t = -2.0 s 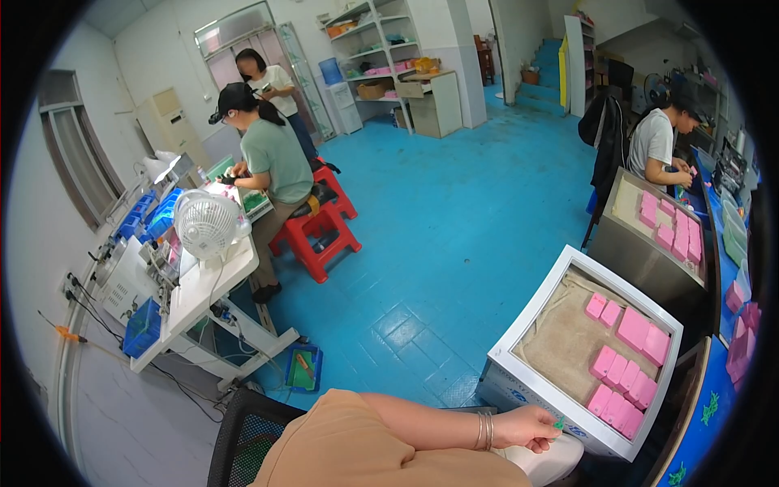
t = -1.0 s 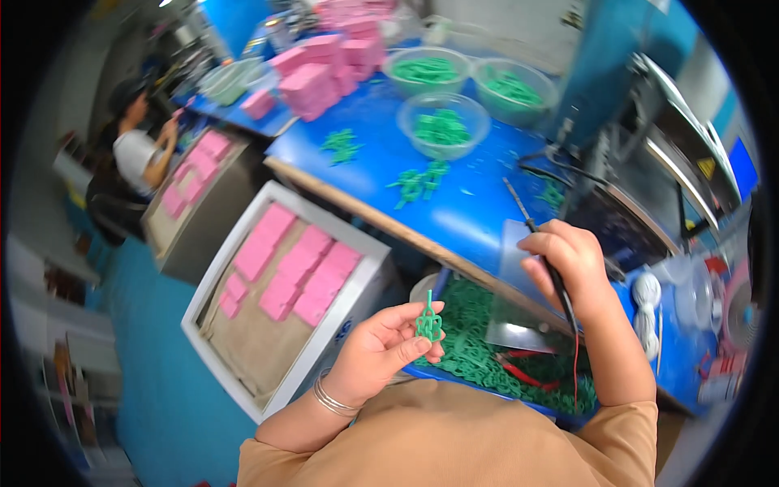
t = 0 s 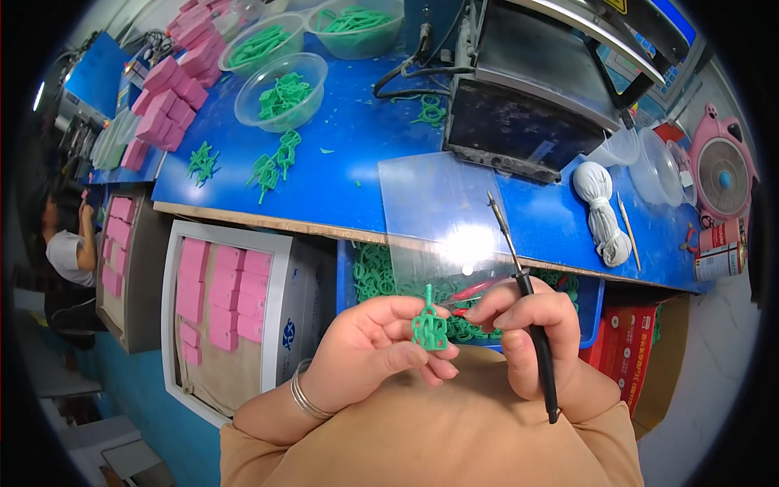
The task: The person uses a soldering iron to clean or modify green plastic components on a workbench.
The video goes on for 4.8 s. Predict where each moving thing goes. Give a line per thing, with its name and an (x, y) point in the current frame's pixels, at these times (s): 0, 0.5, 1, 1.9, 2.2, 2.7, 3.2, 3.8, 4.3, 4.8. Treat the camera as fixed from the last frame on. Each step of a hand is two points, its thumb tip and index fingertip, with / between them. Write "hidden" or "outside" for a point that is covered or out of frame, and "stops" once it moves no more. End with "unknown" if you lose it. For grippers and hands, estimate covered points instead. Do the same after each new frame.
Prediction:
green plastic lattice component with stem: (428, 329) (432, 341) (463, 335) hidden hidden hidden hidden hidden hidden hidden
black-handled soldering iron: (531, 307) (527, 317) (516, 302) hidden hidden hidden hidden hidden hidden hidden
left hand: (425, 347)/(437, 308) (421, 362)/(444, 314) (456, 357)/(468, 320) (307, 413)/(296, 392) (250, 454)/(219, 452) outside outside outside outside outside
right hand: (493, 332)/(504, 316) (470, 353)/(498, 335) (475, 318)/(486, 295) (289, 381)/(288, 376) (286, 356)/(288, 349) (283, 355)/(284, 346) (285, 343)/(284, 334) (279, 358)/(281, 346) (312, 289)/(310, 281) (325, 259)/(321, 252)

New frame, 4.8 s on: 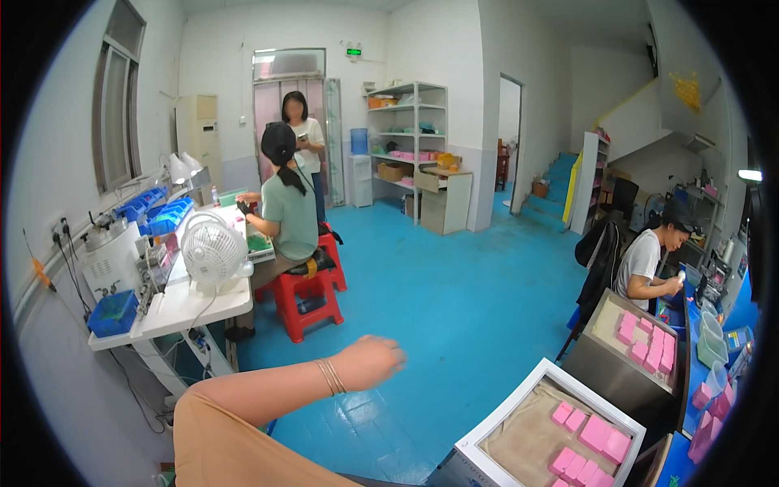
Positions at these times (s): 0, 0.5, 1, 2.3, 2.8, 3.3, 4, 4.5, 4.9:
left hand: (395, 372)/(401, 361) outside outside outside outside outside outside outside outside

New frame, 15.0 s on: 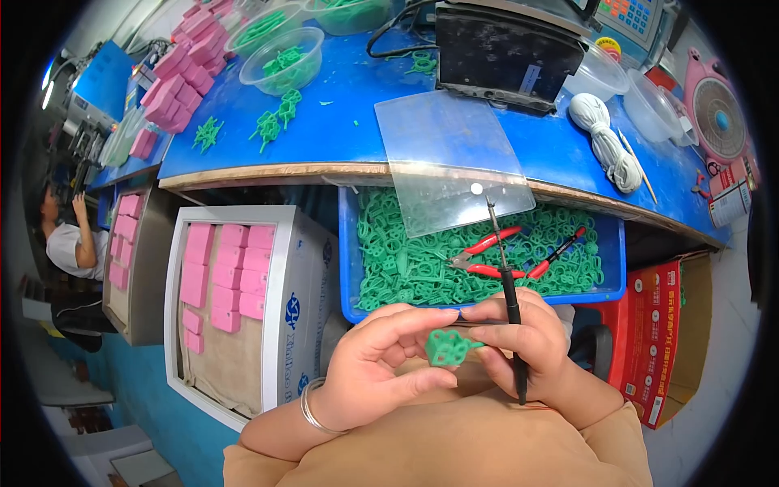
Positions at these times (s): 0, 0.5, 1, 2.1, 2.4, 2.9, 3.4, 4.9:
green plastic lattice component with stem: (448, 348) (449, 341) (428, 330) (417, 327) (416, 327) (415, 328) (415, 329) (274, 117)
black-handled soldering iron: (511, 302) (510, 298) (540, 293) (525, 379) (518, 381) (514, 380) (512, 378) (595, 271)
left hand: (444, 379)/(452, 315) (439, 366)/(444, 325) (415, 346)/(418, 329) (392, 337)/(421, 302) (388, 333)/(422, 302) unknown
right hand: (476, 348)/(480, 332) (476, 341)/(477, 324) (543, 358)/(528, 290) (508, 402)/(516, 388) (502, 403)/(506, 391) (502, 398)/(506, 385) (500, 394)/(504, 382) (581, 287)/(594, 266)

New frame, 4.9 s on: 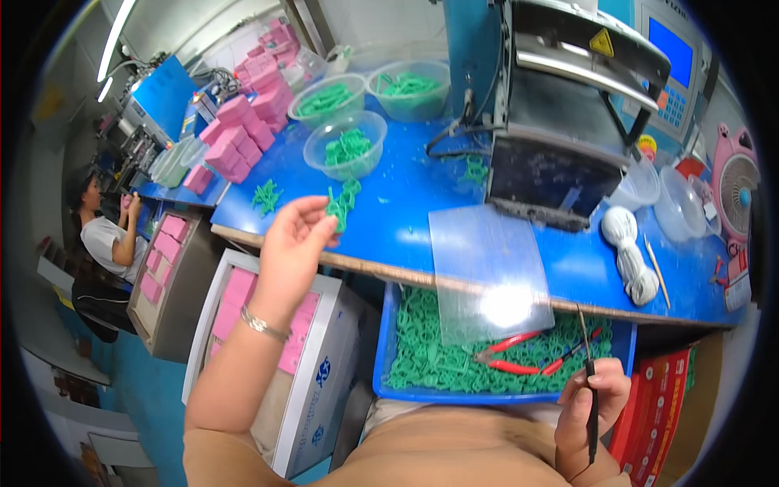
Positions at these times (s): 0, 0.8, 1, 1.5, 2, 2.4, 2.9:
black-handled soldering iron: (592, 384) (578, 339) (583, 338) (568, 361) (589, 352) (598, 333) (603, 340)
right hand: (577, 396)/(592, 379) (566, 353)/(579, 341) (581, 370)/(584, 334) (543, 398)/(565, 379) (565, 385)/(575, 373) (593, 358)/(603, 342) (591, 356)/(606, 351)

